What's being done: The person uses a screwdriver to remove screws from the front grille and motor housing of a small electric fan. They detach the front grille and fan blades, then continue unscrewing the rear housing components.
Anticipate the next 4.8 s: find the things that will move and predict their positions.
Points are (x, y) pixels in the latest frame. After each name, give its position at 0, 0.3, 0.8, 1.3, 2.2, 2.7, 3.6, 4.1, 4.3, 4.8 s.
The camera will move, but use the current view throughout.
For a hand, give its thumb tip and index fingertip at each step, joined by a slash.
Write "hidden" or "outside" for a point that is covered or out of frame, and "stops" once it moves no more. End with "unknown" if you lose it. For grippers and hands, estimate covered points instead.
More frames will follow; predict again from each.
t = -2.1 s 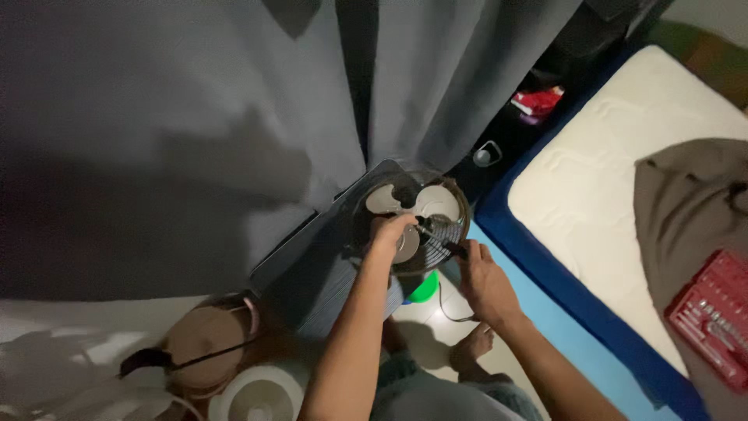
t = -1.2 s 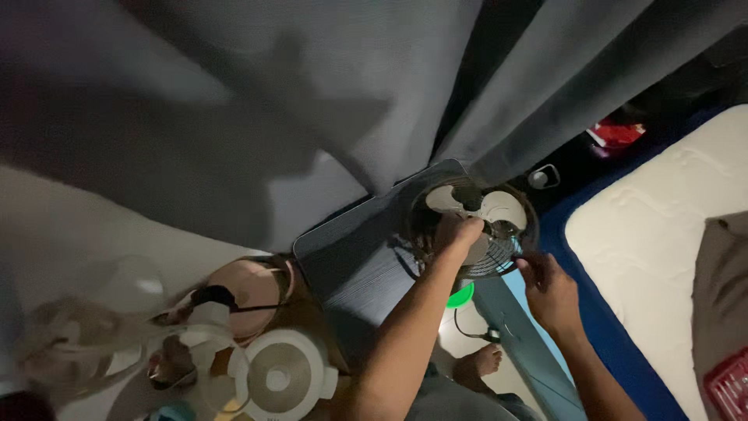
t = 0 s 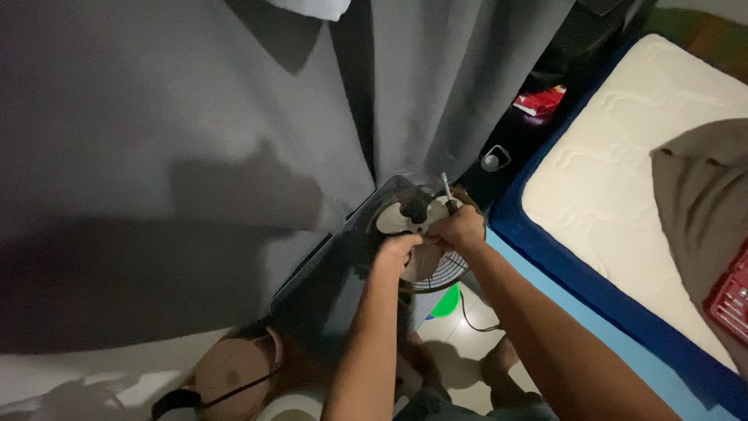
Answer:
small metal electric fan: (421, 237) (414, 244) (412, 248) stops
black-handled screwdriver: (450, 200) (439, 204) (517, 251) (738, 295) outside outside outside (743, 286) stops
left hand: (421, 236)/(420, 238) (417, 242)/(413, 249) (494, 302)/(482, 289) (658, 330)/(650, 314) outside (723, 291)/(721, 287) (586, 284)/(587, 280) (442, 298)/(430, 295) (375, 279)/(397, 269) (404, 283)/(400, 278)
right hand: (430, 230)/(443, 230) (429, 238)/(445, 228) (488, 275)/(505, 278) (639, 319)/(676, 328) outside outside (702, 297)/(718, 293) (556, 266)/(553, 258) (486, 234)/(488, 228) (440, 250)/(437, 262)

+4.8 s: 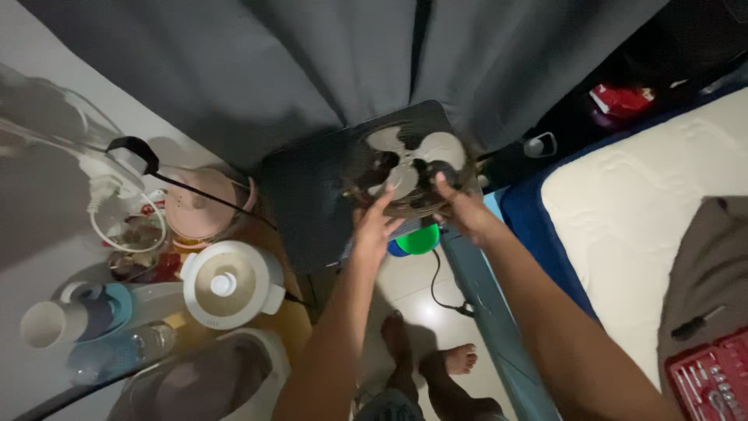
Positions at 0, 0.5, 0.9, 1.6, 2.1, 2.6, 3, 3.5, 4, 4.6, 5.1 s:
small metal electric fan: (409, 167) (385, 170) (385, 186) (385, 186) (382, 221) (386, 245) (378, 245) (385, 262) (400, 263) (393, 267) (420, 242)
dark gray folding table: (356, 187) (356, 187) (356, 187) (359, 206) (359, 226) (365, 249) (358, 248) (367, 258) (367, 258) (367, 258) (387, 244)
left hand: (389, 194)/(386, 187) (373, 205)/(355, 199) (324, 256)/(321, 259) (319, 281)/(277, 278) (315, 300)/(276, 299) (317, 322)/(278, 321) (313, 328)/(274, 328) (334, 293)/(311, 281) (335, 276)/(322, 279) (318, 285)/(315, 280) (319, 337)/(312, 336)
right hand: (439, 176)/(429, 186) (419, 193)/(416, 196) (475, 208)/(464, 213) (461, 228)/(446, 229) (458, 247)/(443, 250) (457, 268)/(444, 270) (455, 268)/(445, 270) (464, 209)/(450, 183) (480, 233)/(475, 224) (477, 264)/(469, 267) (486, 278)/(483, 267)

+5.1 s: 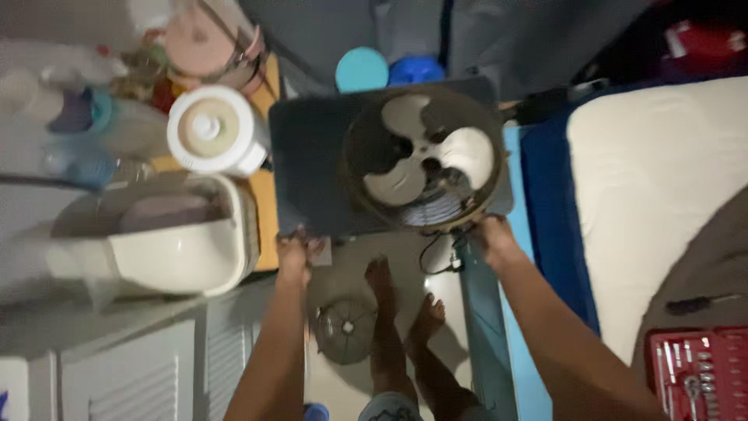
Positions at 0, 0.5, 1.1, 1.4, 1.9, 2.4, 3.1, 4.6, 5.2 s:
small metal electric fan: (423, 157) (428, 191) (437, 239) (450, 298) (445, 389) outside outside stops
dark gray folding table: (388, 158) (389, 187) (391, 228) (395, 273) (397, 348) (393, 378) (362, 380) stops
left hand: (299, 225)/(293, 225) (302, 259)/(286, 257) (302, 291)/(285, 286) (293, 344)/(274, 317) outside/(263, 399) outside outside outside outside
right hand: (475, 214)/(475, 206) (473, 233)/(465, 239) (474, 288)/(464, 285) (485, 335)/(477, 333) (478, 419)/(474, 396) outside outside outside outside

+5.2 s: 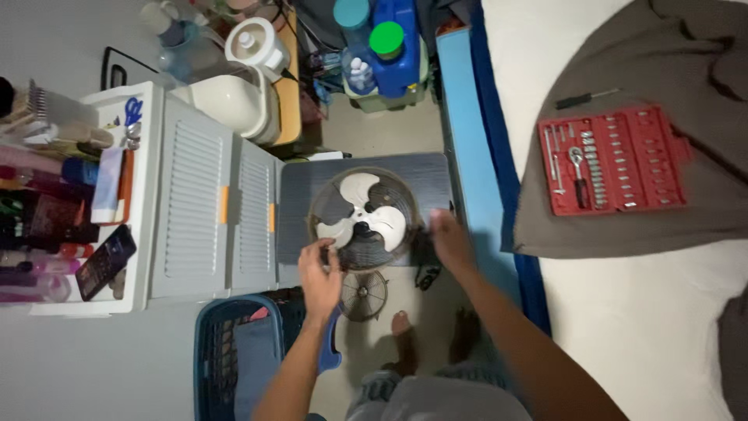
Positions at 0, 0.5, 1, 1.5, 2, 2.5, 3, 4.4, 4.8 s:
small metal electric fan: (361, 218) (359, 224) (354, 199) (346, 201) (344, 199) (341, 196) (349, 194) (334, 200) (322, 196)
left hand: (331, 250)/(330, 241) (299, 229)/(289, 210) (300, 222)/(284, 204) (306, 225)/(298, 209) (298, 201)/(282, 179) (295, 171)/(304, 150) (294, 209)/(297, 177) (296, 202)/(301, 202) (302, 219)/(295, 195)
right hand: (433, 211)/(434, 218) (440, 246)/(446, 226) (431, 183)/(439, 180) (399, 208)/(407, 209) (401, 209)/(408, 211) (380, 230)/(385, 236) (377, 214)/(379, 224) (370, 175)/(390, 190) (360, 189)/(376, 162)

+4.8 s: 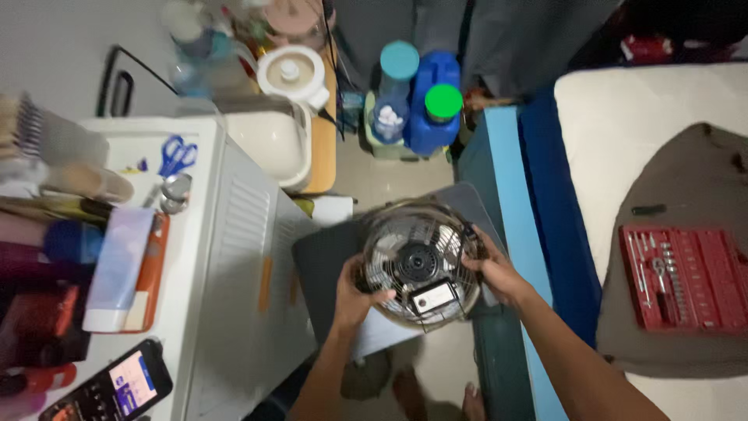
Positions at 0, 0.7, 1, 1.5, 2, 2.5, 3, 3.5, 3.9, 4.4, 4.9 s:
black-handled screwdriver: (657, 209) (657, 209) (657, 209) (657, 209) (657, 209) (657, 209) (705, 188) (724, 163) (710, 151) (702, 163) (678, 184)
left hand: (394, 292)/(369, 254) (393, 279)/(365, 245) (387, 284)/(380, 250) (407, 297)/(420, 257) (436, 314)/(418, 288) (470, 358)/(463, 332) (480, 371)/(467, 347) (477, 388)/(465, 360) outside/(436, 403) (450, 405)/(437, 376) (452, 381)/(442, 355)
right hand: (461, 259)/(471, 225) (464, 263)/(467, 260) (485, 263)/(483, 258) (571, 282)/(558, 276) (620, 228)/(613, 219) (623, 205)/(628, 194) (687, 179)/(681, 178) (693, 168)/(698, 163) (669, 155)/(671, 147) (671, 171)/(671, 167) (651, 203)/(647, 179)

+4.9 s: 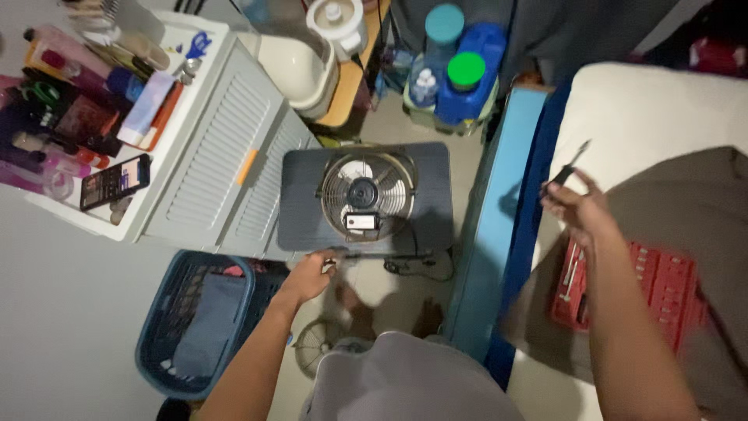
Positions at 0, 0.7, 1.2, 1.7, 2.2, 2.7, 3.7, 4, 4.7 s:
small metal electric fan: (366, 195) (346, 192) (362, 204) stops
black-handled screwdriver: (568, 168) (415, 197) (378, 239) (372, 232) (368, 222) (372, 223) (378, 225) (388, 232) (382, 223)
left hand: (334, 268)/(338, 253) (333, 205)/(341, 181) (340, 216)/(355, 189) (349, 220)/(364, 192) stops
right hand: (556, 188)/(572, 172) (418, 206)/(418, 199) (374, 244)/(381, 236) (371, 240)/(377, 230) (368, 233)/(374, 222) (372, 230)/(376, 229) (379, 239)/(383, 236) (389, 228)/(392, 236) (383, 221)/(384, 232)

